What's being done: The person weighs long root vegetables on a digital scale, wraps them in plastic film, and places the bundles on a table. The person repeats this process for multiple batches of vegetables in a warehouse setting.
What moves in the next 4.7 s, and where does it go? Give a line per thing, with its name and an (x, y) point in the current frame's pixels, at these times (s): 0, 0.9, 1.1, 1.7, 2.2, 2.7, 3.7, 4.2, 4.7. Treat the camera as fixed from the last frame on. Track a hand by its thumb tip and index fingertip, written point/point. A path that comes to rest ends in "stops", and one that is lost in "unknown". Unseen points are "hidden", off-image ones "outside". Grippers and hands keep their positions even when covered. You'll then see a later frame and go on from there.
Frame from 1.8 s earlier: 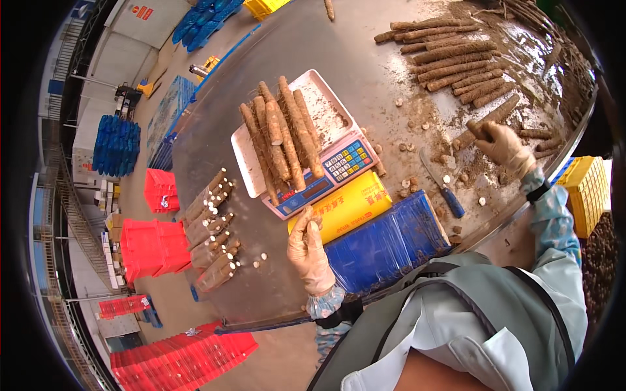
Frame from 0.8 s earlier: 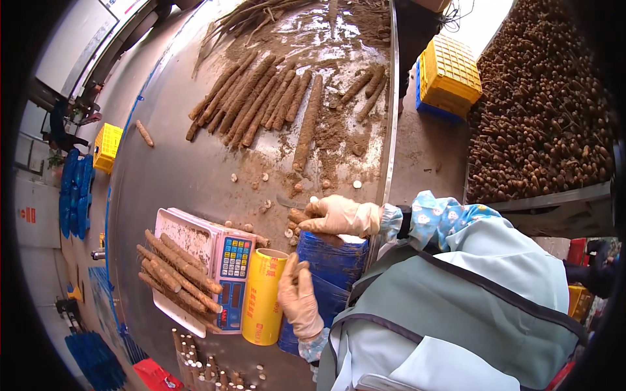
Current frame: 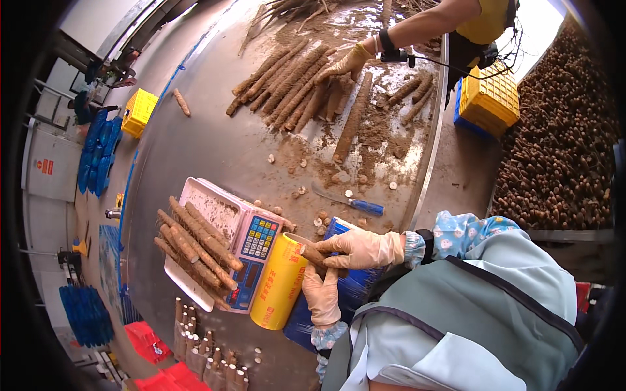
short thick yam piece: (321, 260) (324, 258) (328, 252) (331, 239) (331, 250) (304, 322) (294, 342) (307, 277) (355, 132)
medium brown yam: (333, 98) (333, 98) (328, 101) (322, 104) (300, 120) (200, 244) (214, 236) stops
short slim yam piece: (184, 244) (184, 244) (184, 244) (184, 244) (184, 244) (184, 244) (237, 199) (322, 259) (365, 120)
left hand: (336, 260)/(324, 248) (335, 259)/(325, 249) (337, 251)/(326, 242) (340, 236)/(327, 227) (340, 247)/(332, 241) (311, 320)/(300, 310) (299, 340)/(293, 335) (309, 286)/(308, 272) (301, 306)/(297, 293)
right hand: (326, 266)/(310, 249) (335, 122)/(338, 108) (335, 118)/(340, 110) (326, 106)/(324, 103) (308, 133)/(296, 135) (212, 247)/(197, 242) (234, 198)/(238, 198) (317, 268)/(307, 257) (352, 113)/(350, 118)

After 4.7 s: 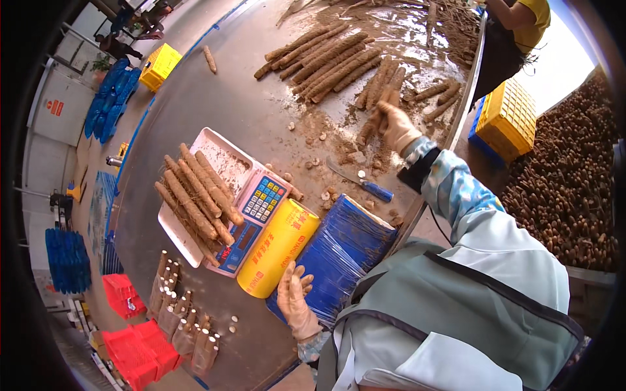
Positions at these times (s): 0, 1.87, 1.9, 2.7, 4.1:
bunch of short yam offcuts: (439, 98) (439, 98) (439, 98) (431, 121) (435, 143)
left hand: (293, 276)/(290, 263) (276, 278)/(271, 267) (277, 277)/(272, 266) (445, 117)/(423, 106) (469, 132)/(440, 110)
right hand: (377, 100)/(374, 105) (392, 90)/(402, 87) (393, 99)/(401, 91) (433, 116)/(432, 114) (429, 61)/(418, 59)

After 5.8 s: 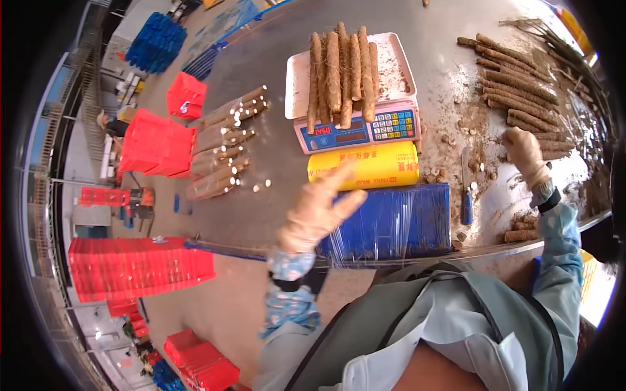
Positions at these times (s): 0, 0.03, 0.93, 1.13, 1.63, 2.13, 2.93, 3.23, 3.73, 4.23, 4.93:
bundle of long brown yams: (341, 75) (341, 75) (341, 75) (341, 75) (341, 75) (341, 75) (339, 81) (336, 89) (354, 166) (374, 222) (369, 210)
long brown yam: hidden hidden (521, 141) (520, 144) (524, 140) (397, 62) stops
left hand: (363, 195)/(354, 161) (346, 187)/(337, 156) (282, 113)/(280, 105) (279, 121)/(276, 113) (271, 144)/(272, 134) (281, 133)/(280, 121) (332, 59)/(337, 69) (327, 74)/(337, 74) (337, 183)/(360, 151) (370, 234)/(379, 181) (355, 232)/(355, 170)
right hand: (501, 138)/(505, 133) (493, 131)/(496, 128) (508, 125)/(514, 123) (515, 134)/(532, 138) (537, 129)/(534, 133) (396, 88)/(405, 77) (334, 74)/(355, 79) (332, 72)/(341, 60) (340, 198)/(386, 177) (344, 231)/(367, 221) (367, 255)/(377, 238)

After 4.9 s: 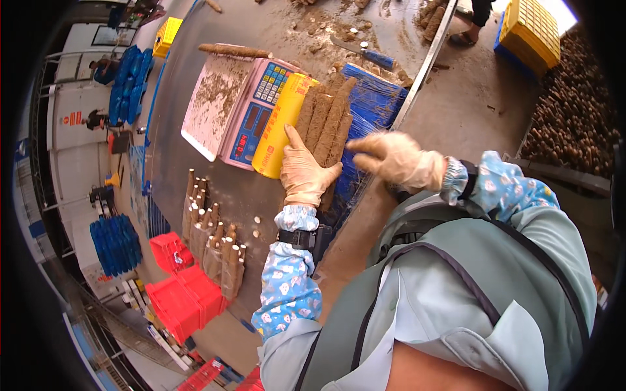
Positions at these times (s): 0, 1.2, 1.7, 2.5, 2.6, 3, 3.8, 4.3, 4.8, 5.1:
bundle of long brown yams: (323, 137) (314, 135) (348, 152) (317, 138) (317, 139) (324, 153) (325, 151) (324, 154) (327, 137) (326, 150)
left hand: (338, 165)/(281, 126) (327, 166)/(312, 145) (347, 177)/(334, 144) (327, 162)/(293, 128) (329, 162)/(299, 126) (348, 173)/(302, 141) (334, 173)/(325, 137) (344, 172)/(308, 144) (338, 169)/(315, 127) (347, 168)/(310, 137)
right hand: (356, 160)/(351, 144) (308, 149)/(285, 146) (350, 172)/(334, 160) (329, 150)/(304, 135) (329, 154)/(312, 140) (342, 165)/(325, 151) (343, 158)/(310, 140) (338, 148)/(335, 139) (347, 156)/(315, 138) (352, 159)/(330, 147)

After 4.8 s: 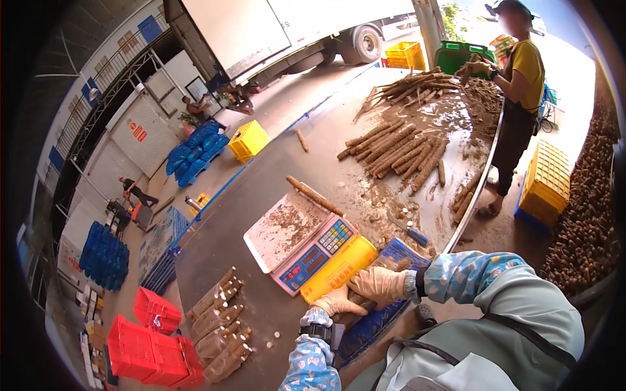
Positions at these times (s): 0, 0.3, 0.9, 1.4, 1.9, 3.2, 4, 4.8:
bundle of long brown yams: (365, 290) (361, 300) (364, 297) (356, 296) (368, 298) (356, 308) (379, 341) (414, 346)
left hand: (366, 315)/(357, 281) (374, 316)/(351, 288) (368, 314)/(361, 298) (372, 313)/(346, 281) (369, 311)/(356, 289) (369, 322)/(337, 296) (377, 363)/(368, 337) (410, 369)/(395, 348)
right hand: (376, 308)/(357, 289) (380, 310)/(365, 299) (381, 310)/(353, 288) (383, 305)/(349, 297) (383, 303)/(351, 282) (378, 307)/(347, 296) (387, 358)/(380, 342) (397, 331)/(399, 335)

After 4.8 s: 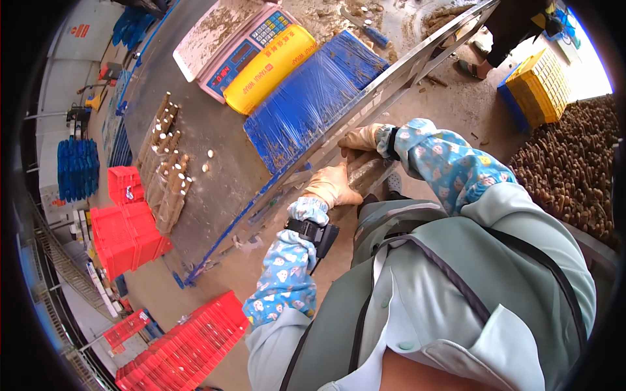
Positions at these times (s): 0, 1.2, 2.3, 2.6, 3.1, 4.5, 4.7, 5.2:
bundle of long brown yams: (364, 171) (378, 66) (175, 248) (161, 249) (156, 245) (146, 239) (179, 224) (181, 204)
left hand: (355, 199)/(341, 168) (411, 128)/(374, 85) (156, 277)/(151, 254) (150, 268)/(143, 251) (157, 263)/(149, 252) (155, 221)/(146, 234) (164, 229)/(171, 228) (167, 205)/(168, 222)
right hand: (346, 148)/(347, 153) (392, 144)/(396, 61) (315, 104)/(302, 103) (279, 106)/(271, 105) (241, 132)/(238, 129) (254, 136)/(251, 133) (255, 140)/(251, 137) (244, 151)/(246, 148)

